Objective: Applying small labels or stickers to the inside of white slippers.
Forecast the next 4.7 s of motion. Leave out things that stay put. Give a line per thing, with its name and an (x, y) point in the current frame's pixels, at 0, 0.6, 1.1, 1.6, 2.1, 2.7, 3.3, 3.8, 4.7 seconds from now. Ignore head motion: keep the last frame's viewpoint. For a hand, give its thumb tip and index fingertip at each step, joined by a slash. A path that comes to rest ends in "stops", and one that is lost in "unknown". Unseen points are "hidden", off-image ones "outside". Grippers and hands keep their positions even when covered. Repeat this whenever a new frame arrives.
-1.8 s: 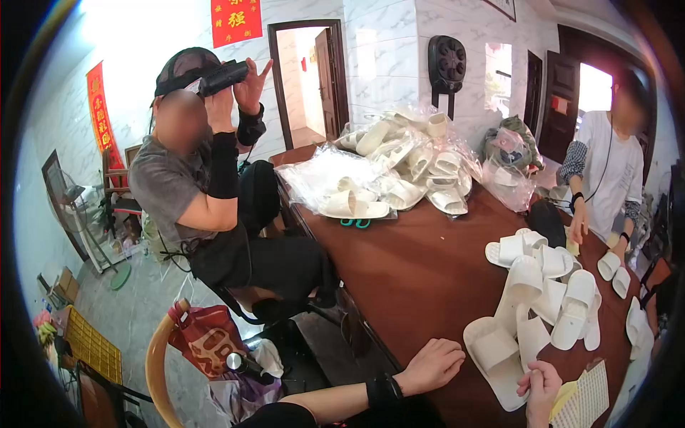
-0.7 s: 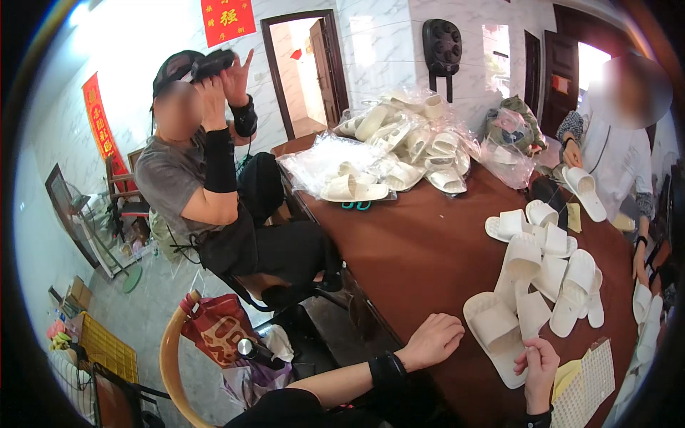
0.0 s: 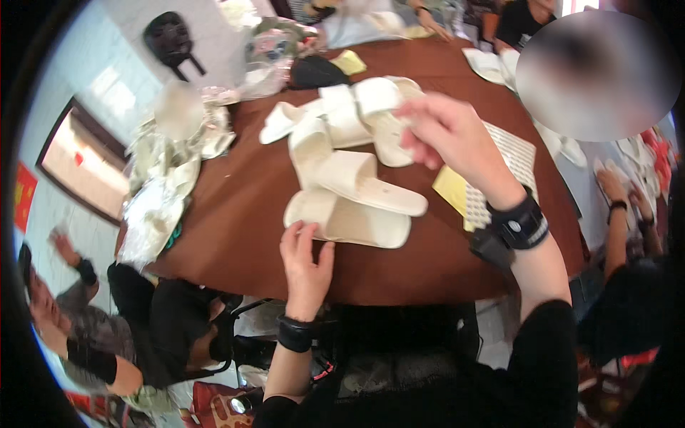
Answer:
white slipper with size 43 sticker: (367, 184) (376, 184) (390, 174) (381, 177) (381, 186) (372, 186) (386, 173) (384, 192) (353, 190)
white slipper, right foot: (347, 220) (353, 223) (357, 227) (357, 228) (346, 228) (346, 230) (354, 237) (356, 240) (395, 250)
left hand: (326, 244)/(314, 225) (354, 235)/(326, 210) (353, 238)/(329, 211) (356, 238)/(331, 209) (354, 238)/(329, 209) (340, 248)/(317, 217) (330, 250)/(311, 224) (330, 249)/(311, 224) (340, 231)/(325, 212)
right hand: (411, 117)/(395, 116) (411, 217)/(399, 190) (429, 173)/(417, 171) (430, 169)/(416, 175) (418, 198)/(410, 176) (407, 221)/(392, 189) (428, 167)/(423, 164) (421, 190)/(414, 184) (409, 191)/(395, 175)

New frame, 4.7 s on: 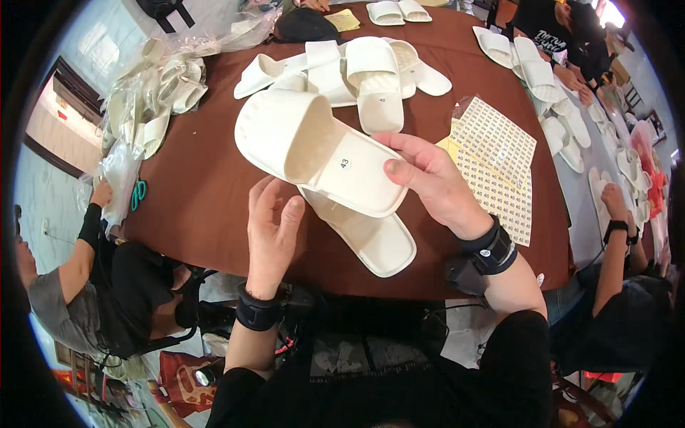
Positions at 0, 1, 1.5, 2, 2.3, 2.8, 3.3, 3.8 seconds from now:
white slipper with size 43 sticker: (319, 153) (292, 196) (256, 197) (275, 218) (276, 208) (283, 221) (289, 204) (292, 208)
white slipper, right foot: (362, 229) (359, 213) (359, 209) (361, 197) stops
left hand: (300, 201)/(286, 176) (285, 239)/(258, 205) (263, 236)/(254, 215) (230, 255)/(225, 237) (283, 271)/(258, 229) (254, 249)/(266, 225) (274, 245)/(267, 214) (280, 242)/(279, 216)
right hand: (385, 161)/(370, 140) (371, 191)/(371, 170) (379, 185)/(370, 164) (388, 175)/(381, 156) (386, 178)/(379, 155) (382, 179)/(376, 158) (392, 157)/(388, 136) (464, 202)/(462, 193)

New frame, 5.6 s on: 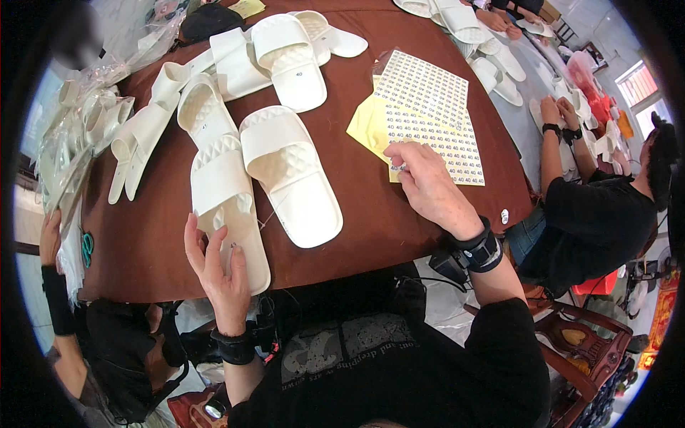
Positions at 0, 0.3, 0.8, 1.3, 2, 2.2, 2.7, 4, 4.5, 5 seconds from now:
small size 40 sticker: (398, 168) (398, 167) (398, 168) (401, 172) (321, 195) (315, 194) (315, 196) hidden (314, 199) (312, 198)
right hand: (404, 172)/(390, 155) (404, 172)/(391, 155) (408, 171)/(394, 152) (402, 177)/(396, 156) (339, 188)/(321, 176) (327, 184)/(313, 173) (328, 181)/(312, 173) unknown

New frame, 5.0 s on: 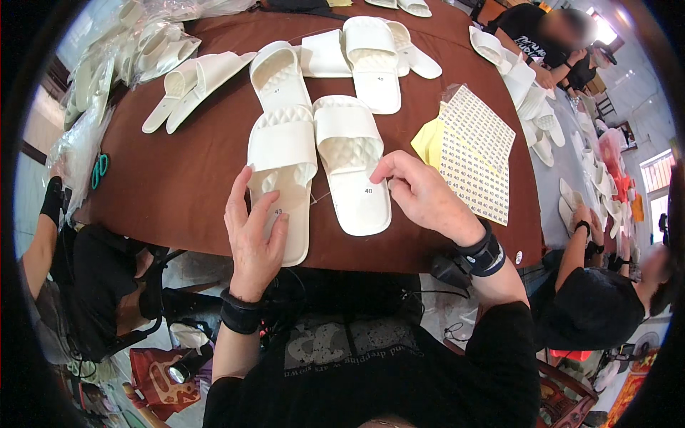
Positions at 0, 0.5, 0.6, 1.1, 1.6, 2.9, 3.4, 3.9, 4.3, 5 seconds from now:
white slipper, right foot: (351, 165) (351, 165) (351, 165) (351, 181) (362, 193) hidden hidden hidden hidden hidden
white slipper with size 40 sticker: (372, 64) (372, 64) (372, 64) (372, 64) (372, 64) (372, 64) (372, 65) (369, 39) (355, 9) (328, 70)
white slipper with size 41 sticker: (279, 77) (279, 77) (279, 77) (279, 77) (279, 77) (279, 77) (279, 77) (279, 77) (302, 88) (273, 166)
left hand: (275, 217)/(274, 196) (275, 217)/(271, 194) (273, 218)/(270, 193) (266, 217)/(261, 189) (262, 219)/(262, 193) (269, 215)/(271, 196) (276, 218)/(276, 199) (277, 218)/(278, 199) (274, 214)/(272, 191) (296, 213)/(288, 181)
right hand: (394, 183)/(383, 178) (390, 157)/(384, 148) (387, 144)/(383, 131) (378, 152)/(367, 130) (332, 172)/(322, 167) (417, 67)/(416, 63) (385, 63)/(394, 62) (392, 26)/(396, 31) outside (390, 19)/(384, 9)

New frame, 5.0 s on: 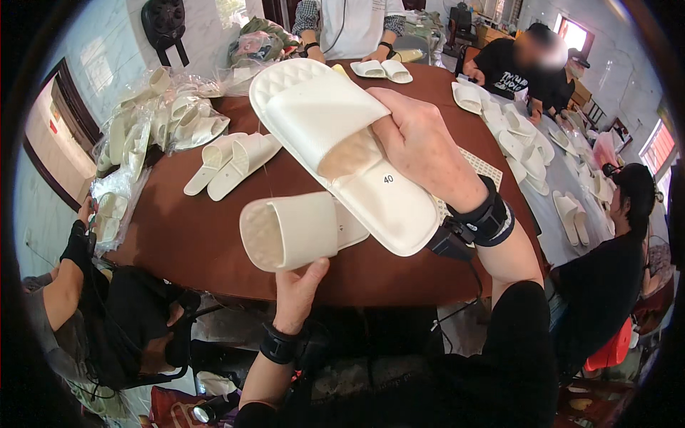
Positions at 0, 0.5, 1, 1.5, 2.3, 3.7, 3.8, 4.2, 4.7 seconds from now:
white slipper with size 40 sticker: (342, 155) (381, 192) (383, 219) (375, 207) (374, 194) stops
white slipper with size 41 sticker: (303, 229) (331, 233) (321, 240) (321, 223) stops
small size 41 sticker: hidden hidden (320, 254) (320, 226) (323, 234) hidden hidden (327, 236) (335, 237)
left hand: (325, 262)/(317, 238) (303, 238)/(294, 216) (310, 282)/(293, 245) (316, 251)/(307, 227) (327, 266)/(322, 247) stops
right hand: (375, 115)/(371, 107) (400, 169)/(402, 164) (402, 196)/(398, 182) (394, 190)/(393, 177) (331, 227)/(322, 223) (328, 226)/(317, 219) (328, 225)/(318, 218) (328, 224)/(320, 218) (339, 229)/(331, 221)

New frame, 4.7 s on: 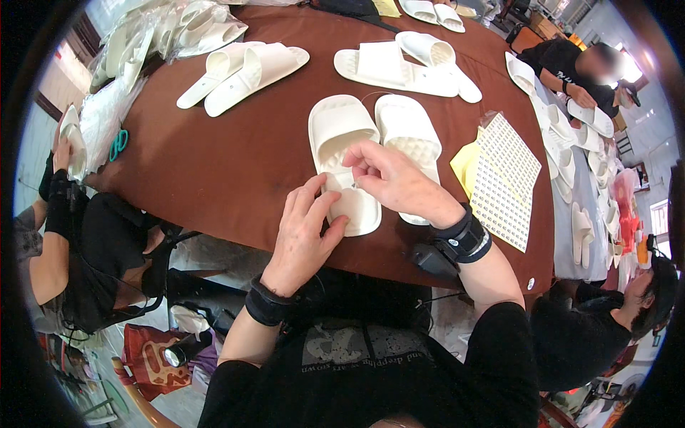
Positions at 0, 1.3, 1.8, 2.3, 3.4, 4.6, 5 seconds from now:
white slipper with size 40 sticker: (410, 144) (410, 144) (410, 144) (406, 156) (445, 130) hidden hidden
white slipper with size 41 sticker: (344, 164) (344, 164) (344, 164) (344, 164) (432, 107) hidden hidden
left hand: (340, 220)/(335, 195) (336, 220)/(346, 198) (333, 218)/(350, 194) (333, 219)/(349, 197) (303, 203)/(311, 191) (157, 138)/(161, 136) (165, 135)/(170, 127)
right hand: (361, 175)/(352, 163) (359, 179)/(355, 169) (361, 173)/(356, 164) (391, 160)/(384, 154) (473, 118)/(466, 115) (457, 162)/(448, 133) (440, 179)/(429, 151)

